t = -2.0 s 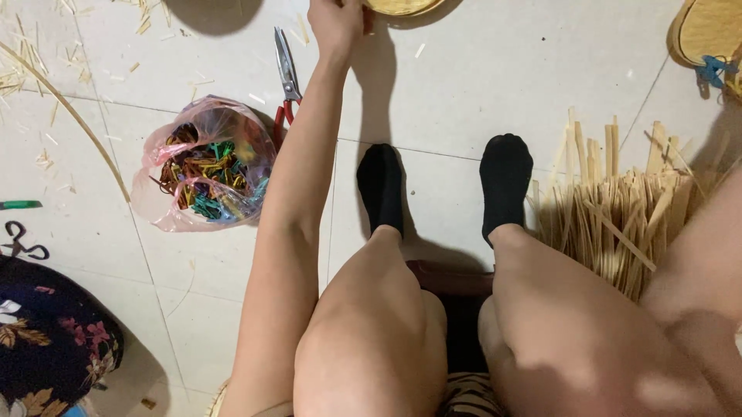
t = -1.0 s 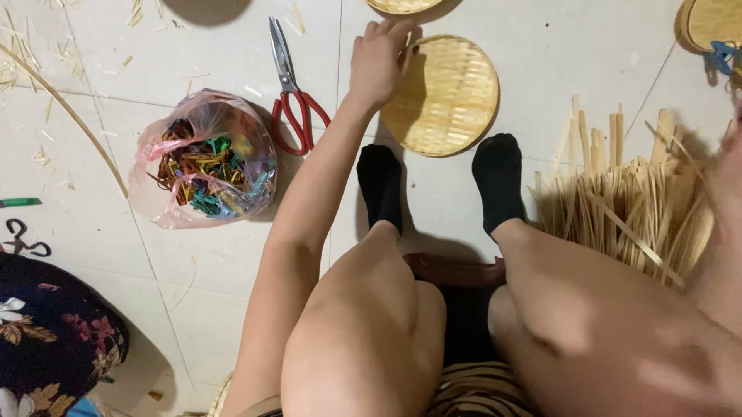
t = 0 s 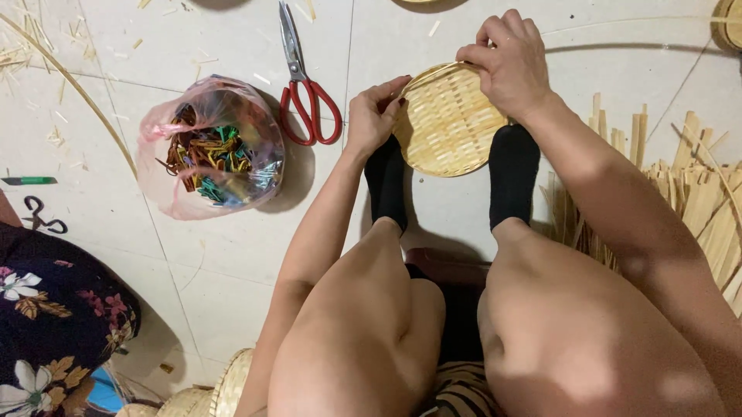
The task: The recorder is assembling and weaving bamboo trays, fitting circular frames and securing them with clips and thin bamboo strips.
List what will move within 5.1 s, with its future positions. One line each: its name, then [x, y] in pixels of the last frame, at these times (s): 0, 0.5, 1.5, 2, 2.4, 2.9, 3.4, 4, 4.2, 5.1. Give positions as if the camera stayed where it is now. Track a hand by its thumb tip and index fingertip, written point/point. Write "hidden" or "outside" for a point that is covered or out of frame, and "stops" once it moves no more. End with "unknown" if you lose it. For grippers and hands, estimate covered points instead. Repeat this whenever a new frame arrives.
round woven bamboo tray: [450, 119] [451, 119] [452, 119] [438, 116] [439, 115] [442, 118] [449, 123] [439, 128] [438, 100] [449, 114]
long thin bamboo rim strip: [552, 31] [549, 29] [455, 65] [441, 60] [444, 60] [451, 63] [454, 68] [396, 92] [500, 65] [453, 61]
blue plastic clip: hidden hidden hidden hidden hidden [292, 130] [439, 78] hidden hidden [417, 164]
left hand: [400, 101]/[407, 76] [400, 101]/[408, 78] [419, 87]/[416, 82] [395, 94]/[392, 79] [212, 116]/[194, 109] [279, 139]/[276, 128] [428, 88]/[442, 62] [461, 72]/[456, 64] [434, 42]/[432, 41] [395, 125]/[392, 113]
right hand: [479, 61]/[464, 63] [473, 62]/[460, 64] [464, 68]/[461, 61] [467, 67]/[458, 68] [468, 63]/[462, 67] [472, 66]/[465, 68] [470, 69]/[464, 73] [486, 81]/[474, 72] [527, 73]/[521, 64] [472, 65]/[461, 51]

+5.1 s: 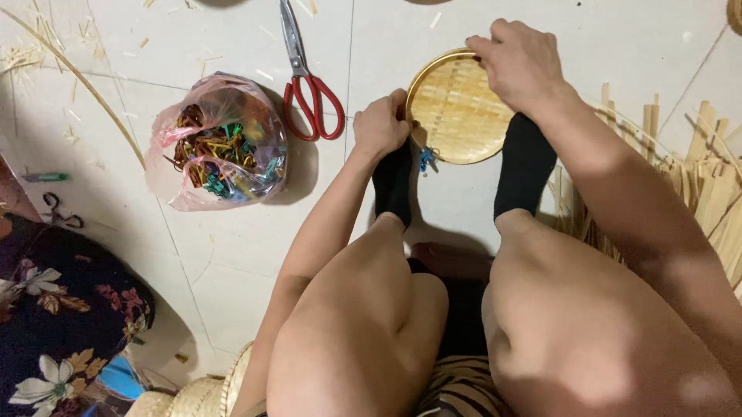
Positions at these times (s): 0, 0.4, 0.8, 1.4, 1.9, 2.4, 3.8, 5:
long thin bamboo rim strip: [464, 52] [460, 55] [453, 55] [460, 32] [468, 52] [463, 52] [474, 50] [451, 53]
blue plastic clip: [428, 159] [427, 163] [422, 163] [458, 159] [476, 169] [475, 167] [476, 163] hidden
left hand: [405, 120]/[402, 107] [409, 105]/[402, 100] [408, 78]/[408, 77] [415, 75]/[412, 69] [406, 120]/[412, 87] [401, 119]/[413, 69] [439, 56]/[442, 43] [410, 109]/[416, 61]
right hand: [484, 55]/[472, 42] [478, 62]/[473, 50] [478, 62]/[474, 48] [469, 33]/[481, 29] [500, 69]/[495, 50] [493, 74]/[490, 51] [497, 69]/[497, 54] [484, 62]/[470, 45]

